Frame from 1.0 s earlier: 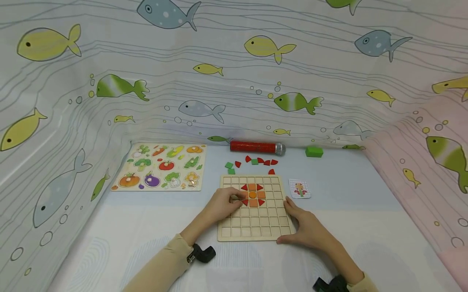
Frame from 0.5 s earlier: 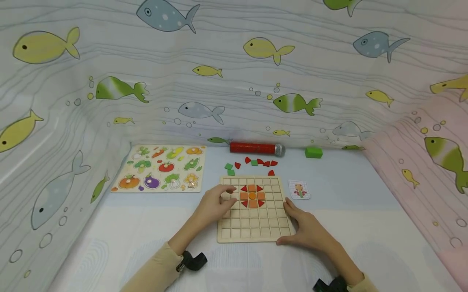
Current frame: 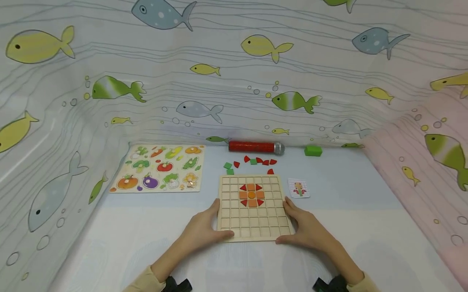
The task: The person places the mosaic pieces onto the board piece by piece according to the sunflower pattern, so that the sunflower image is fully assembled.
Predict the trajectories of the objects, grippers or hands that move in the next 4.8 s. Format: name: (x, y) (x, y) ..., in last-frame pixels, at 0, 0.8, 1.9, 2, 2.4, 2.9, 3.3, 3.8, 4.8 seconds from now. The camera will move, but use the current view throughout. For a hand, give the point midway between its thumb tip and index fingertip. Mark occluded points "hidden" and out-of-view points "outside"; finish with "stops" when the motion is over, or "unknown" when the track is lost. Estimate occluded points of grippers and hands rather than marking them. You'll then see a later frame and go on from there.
green square tile: (253, 161) (253, 161) (253, 161) (253, 161) (253, 161) (253, 162) (252, 161) (257, 174) (254, 213)
left hand: (221, 215) (219, 223) stops
right hand: (275, 222) (276, 211) (262, 176) (260, 170) (251, 162) (249, 162) (249, 162) (254, 176) (251, 218)

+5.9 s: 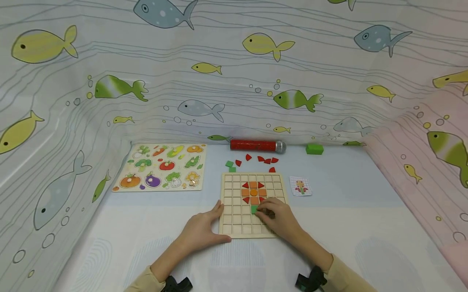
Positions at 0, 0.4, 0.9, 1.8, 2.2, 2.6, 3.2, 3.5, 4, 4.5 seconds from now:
right hand: (252, 214) (252, 213) (252, 207) (232, 172) (233, 170) (229, 168) stops

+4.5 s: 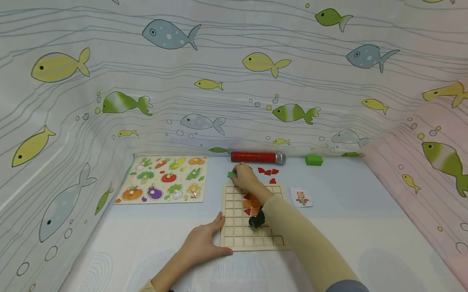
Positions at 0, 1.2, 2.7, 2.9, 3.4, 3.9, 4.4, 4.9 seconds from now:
green square tile: (230, 174) (246, 187) (261, 228) (258, 230) stops
right hand: (227, 175) (243, 190) (257, 232) stops

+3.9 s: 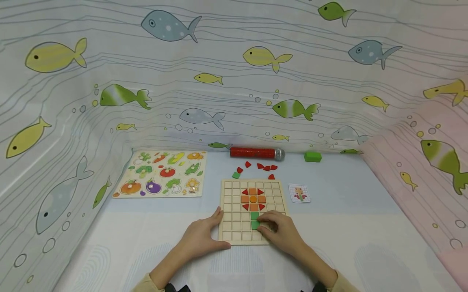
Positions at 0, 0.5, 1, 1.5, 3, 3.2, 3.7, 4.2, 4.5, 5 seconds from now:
right hand: (253, 227) (252, 227) (252, 227) (251, 208) (232, 176) (232, 175) (234, 175) (235, 175) (235, 174) (239, 179)

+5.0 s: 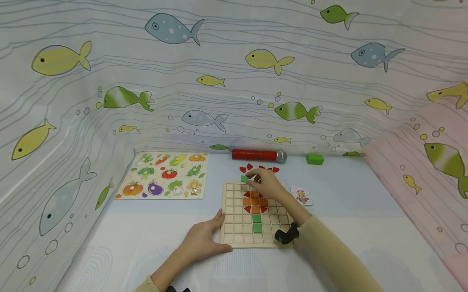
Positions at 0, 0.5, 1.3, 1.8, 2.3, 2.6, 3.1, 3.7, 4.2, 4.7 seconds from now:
green square tile: (244, 178) (255, 202) (261, 234) stops
right hand: (241, 181) (252, 206) (258, 237) (258, 243) (257, 243) (256, 243) (255, 243) (255, 242) (255, 239) (262, 216)

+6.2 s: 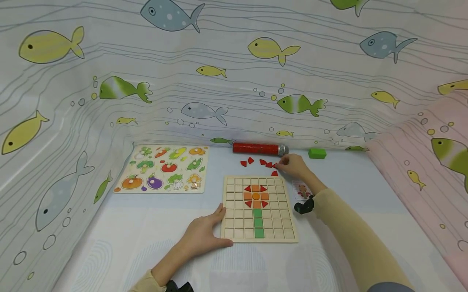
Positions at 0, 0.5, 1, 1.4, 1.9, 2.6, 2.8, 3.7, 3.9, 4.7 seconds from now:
red triangle tile: (276, 165) (275, 167) (281, 167) (278, 166) (279, 165) (268, 196) (267, 207) (267, 214) stops
right hand: (275, 165) (272, 168) (279, 164) (275, 167) (276, 166) (265, 197) (265, 210) (264, 218) stops

